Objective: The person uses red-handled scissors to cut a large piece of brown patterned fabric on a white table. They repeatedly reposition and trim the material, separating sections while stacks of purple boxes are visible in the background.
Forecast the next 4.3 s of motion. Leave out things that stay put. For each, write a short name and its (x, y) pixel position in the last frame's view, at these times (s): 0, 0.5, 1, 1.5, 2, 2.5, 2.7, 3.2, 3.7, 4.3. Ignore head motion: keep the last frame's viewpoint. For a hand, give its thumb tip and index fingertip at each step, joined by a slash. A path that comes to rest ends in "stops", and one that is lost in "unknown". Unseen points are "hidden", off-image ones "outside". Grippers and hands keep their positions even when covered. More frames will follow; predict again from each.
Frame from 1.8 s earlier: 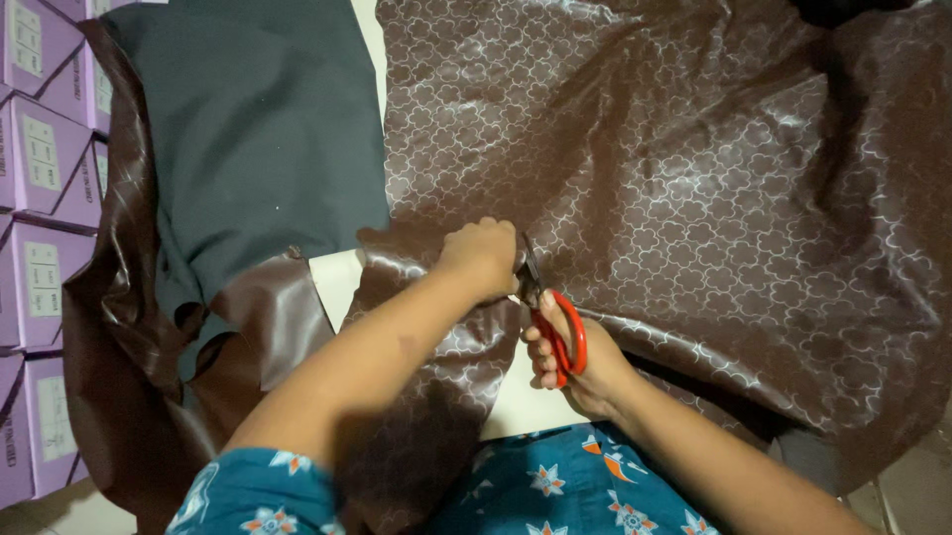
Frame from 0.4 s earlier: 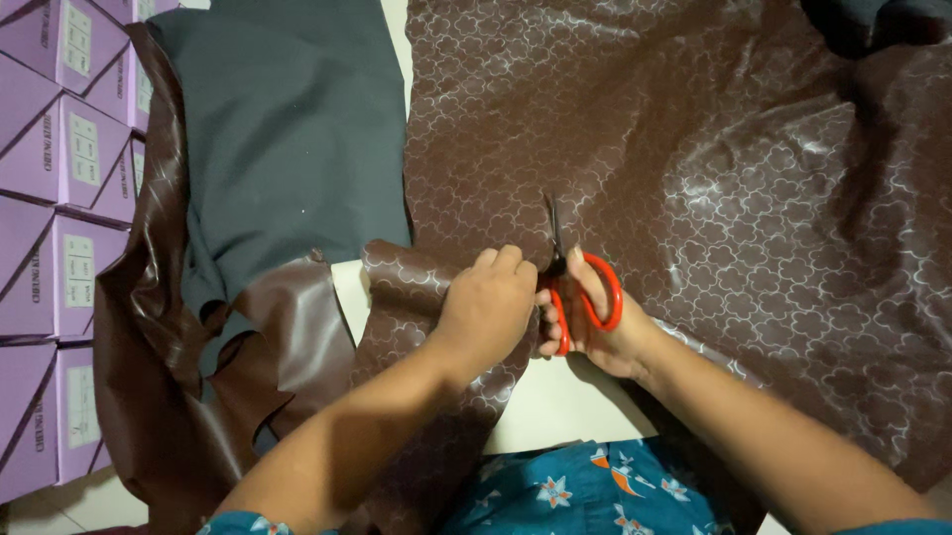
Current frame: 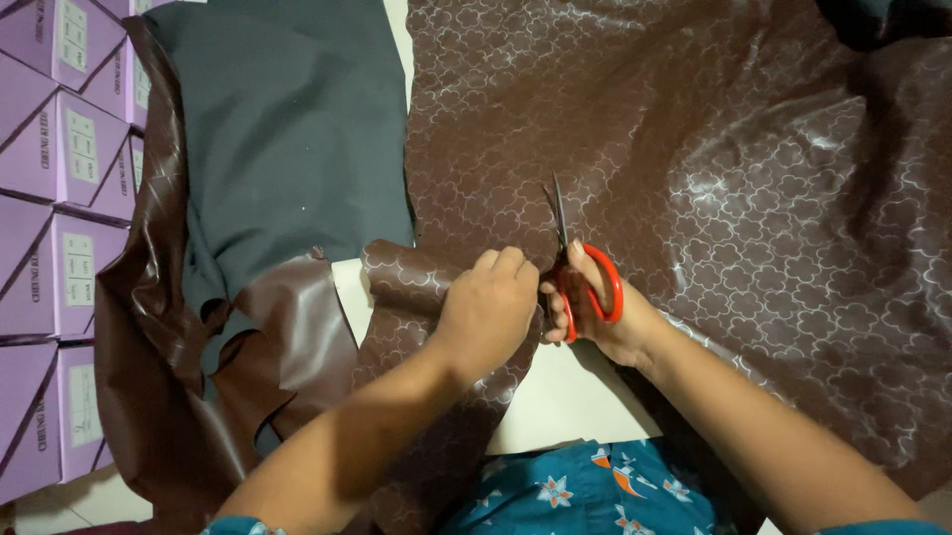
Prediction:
red-handled scissors: (571, 265) (572, 270) (571, 270) (559, 275) (553, 280) (561, 248) (560, 252) (561, 257) stops
left hand: (529, 296)/(530, 286) (528, 296)/(528, 286) (523, 293)/(520, 287) (519, 292)/(514, 286) (523, 300)/(520, 295) (519, 301)/(520, 291) (518, 299)/(519, 291) (515, 301)/(517, 291) (511, 300)/(510, 291) (504, 300)/(505, 288)
right hand: (578, 241)/(549, 292) (582, 247)/(553, 298) (580, 247)/(559, 300) (569, 255)/(539, 298) (559, 266)/(529, 299) (567, 228)/(542, 270) (569, 228)/(546, 274) (572, 236)/(546, 278) (577, 235)/(549, 281) (574, 240)/(554, 288)

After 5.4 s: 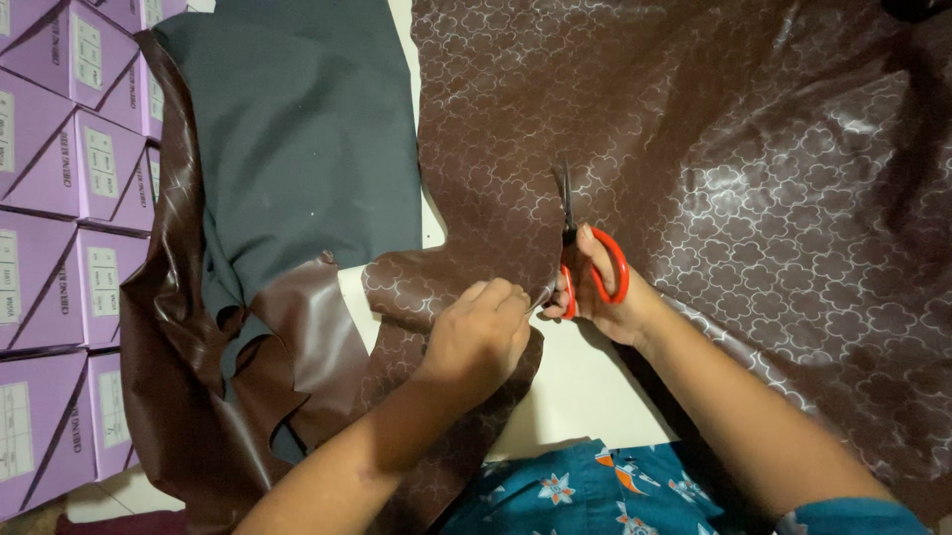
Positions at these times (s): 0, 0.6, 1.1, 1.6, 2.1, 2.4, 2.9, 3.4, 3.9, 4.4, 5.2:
red-handled scissors: (576, 248) (575, 254) (576, 252) (576, 249) (573, 251) (572, 252) (572, 240) (576, 242) (574, 246) (575, 245) (578, 227)
left hand: (525, 319)/(527, 302) (526, 320)/(530, 305) (529, 315)/(525, 307) (552, 266)/(535, 248) (513, 262)/(517, 263) (511, 264)/(514, 268) (529, 278)/(531, 275) (523, 284)/(529, 277) (533, 289)/(532, 281) (529, 288)/(529, 281) (519, 287)/(525, 283)
right hand: (588, 227)/(562, 268) (586, 230)/(547, 263) (591, 231)/(567, 266) (588, 225)/(562, 272) (582, 231)/(556, 274) (577, 234)/(557, 276) (584, 216)/(553, 260) (598, 224)/(557, 267) (583, 232)/(555, 267) (578, 233)/(553, 269) (584, 199)/(557, 253)

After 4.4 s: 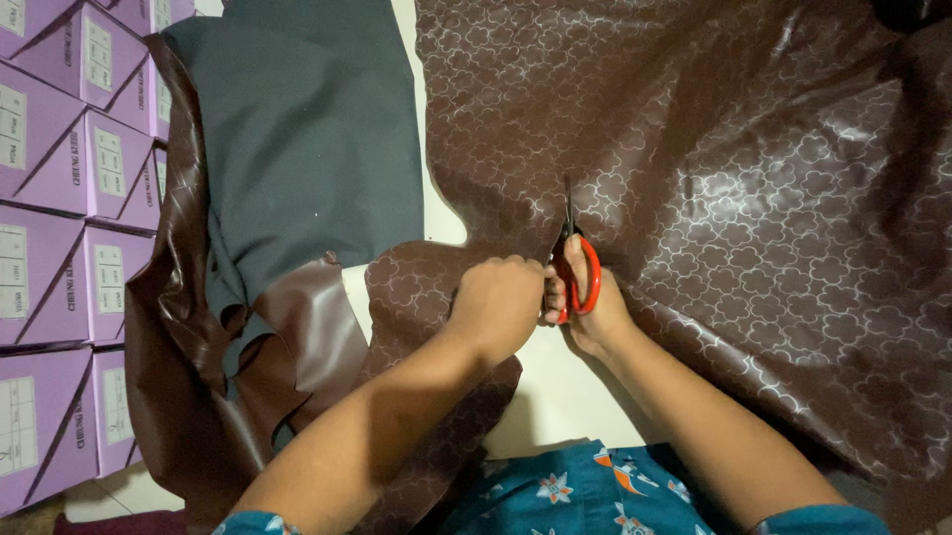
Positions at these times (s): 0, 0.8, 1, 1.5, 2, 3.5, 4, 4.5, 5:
red-handled scissors: (573, 250) (575, 232) (577, 237) (575, 240) (574, 242) (592, 247) (574, 256) stops
brown patterned fabric: (663, 211) (664, 205) (660, 210) (655, 210) (654, 210) (667, 166) (658, 181) (657, 190) (655, 191)
left hand: (527, 291)/(527, 285) (517, 290)/(523, 286) (516, 298)/(520, 294) (512, 300)/(514, 298) (505, 300)/(511, 298) (464, 202)/(472, 179) (460, 220)/(474, 199) stops
right hand: (575, 238)/(551, 273) (581, 205)/(555, 257) (587, 214)/(563, 266) (583, 219)/(571, 267) (579, 222)/(573, 267) (618, 243)/(581, 280) (589, 259)/(560, 283) (588, 258)/(561, 285) (596, 260)/(568, 285)

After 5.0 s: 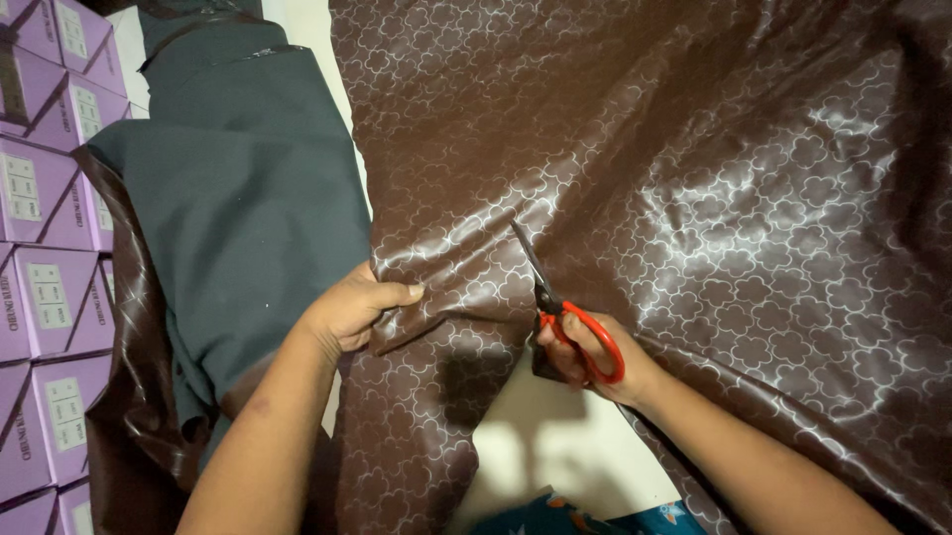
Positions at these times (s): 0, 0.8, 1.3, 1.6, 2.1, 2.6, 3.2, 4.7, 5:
red-handled scissors: (555, 309) (560, 314) (553, 328) (557, 329) (562, 324) (569, 324) (565, 313) (563, 297) (565, 298)
left hand: (418, 291)/(432, 261) (431, 314)/(444, 285) (441, 327)/(454, 299) (438, 328)/(451, 298) (427, 323)/(438, 289) (421, 326)/(435, 289) (432, 350)/(447, 318) (442, 358)/(456, 321) (441, 358)/(455, 322)
right hand: (572, 312)/(547, 339) (579, 320)/(549, 357) (572, 336)/(525, 363) (574, 337)/(532, 367) (572, 332)/(554, 359) (578, 336)/(568, 363) (573, 316)/(564, 356) (576, 298)/(569, 337) (575, 300)/(579, 349)

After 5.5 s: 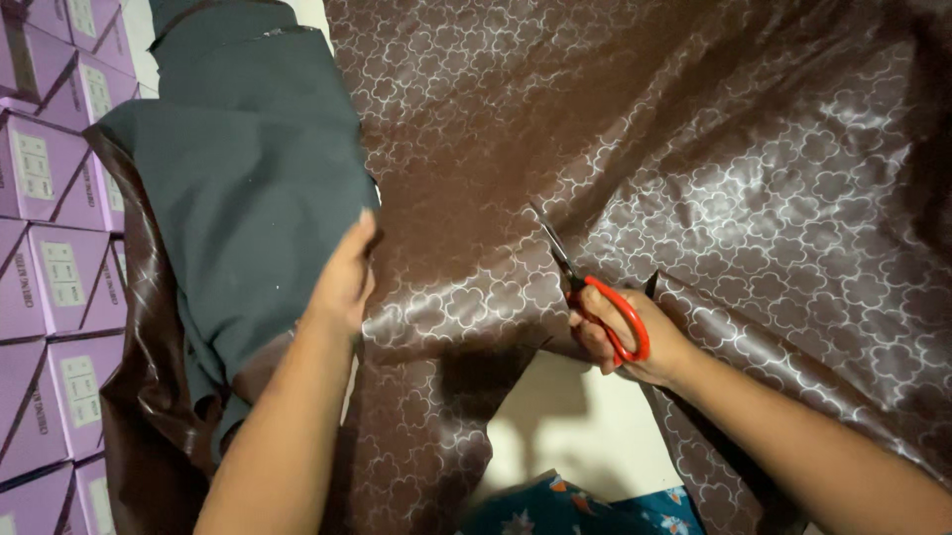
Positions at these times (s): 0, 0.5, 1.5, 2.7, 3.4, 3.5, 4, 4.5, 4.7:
red-handled scissors: (582, 285) (580, 298) (568, 307) (535, 274) (527, 241) (529, 240) (530, 250) (531, 239) (533, 241)
brown patterned fabric: (640, 223) (643, 220) (650, 224) (656, 188) (664, 194) (666, 195) (662, 195) stops
left hand: (370, 220)/(410, 228) (432, 272)/(441, 250) (456, 270)/(457, 247) (397, 255)/(389, 216) (394, 261)/(390, 198) (395, 265)/(394, 204) (400, 271)/(396, 206) (401, 280)/(401, 218) (400, 280)/(398, 215)
right hand: (593, 291)/(578, 326) (594, 302)/(579, 334) (573, 318)/(569, 345) (550, 281)/(524, 303) (530, 241)/(509, 255) (530, 240)/(513, 262) (539, 253)/(514, 277) (538, 244)/(519, 272) (542, 241)/(525, 270)

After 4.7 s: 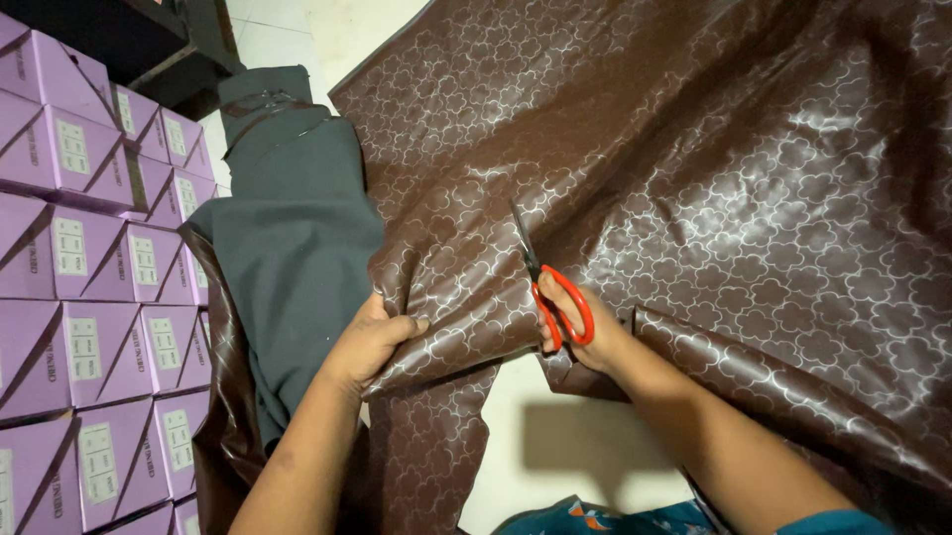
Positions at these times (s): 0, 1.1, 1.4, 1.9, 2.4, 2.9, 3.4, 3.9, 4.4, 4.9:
red-handled scissors: (540, 276) (540, 267) (538, 270) (540, 271) (548, 290) (556, 305) (556, 330) (557, 336) (557, 335) (550, 309)
brown patterned fabric: (643, 223) (628, 221) (629, 222) (629, 222) (630, 227) (634, 232) (642, 244) (643, 247) (636, 242) (633, 239)
left hand: (422, 323)/(418, 268) (415, 323)/(414, 269) (413, 323)/(410, 267) (415, 324)/(416, 267) (426, 338)/(426, 280) (437, 345)/(444, 300) (454, 380)/(459, 333) (455, 385)/(460, 339) (444, 384)/(448, 341) (446, 389)/(445, 334)
right hand: (547, 276)/(538, 304) (546, 272)/(537, 295) (552, 269)/(531, 296) (553, 269)/(539, 300) (567, 284)/(548, 316) (565, 300)/(547, 334) (557, 330)/(557, 366) (557, 335)/(549, 368) (556, 339)/(560, 371) (552, 313)/(542, 330)

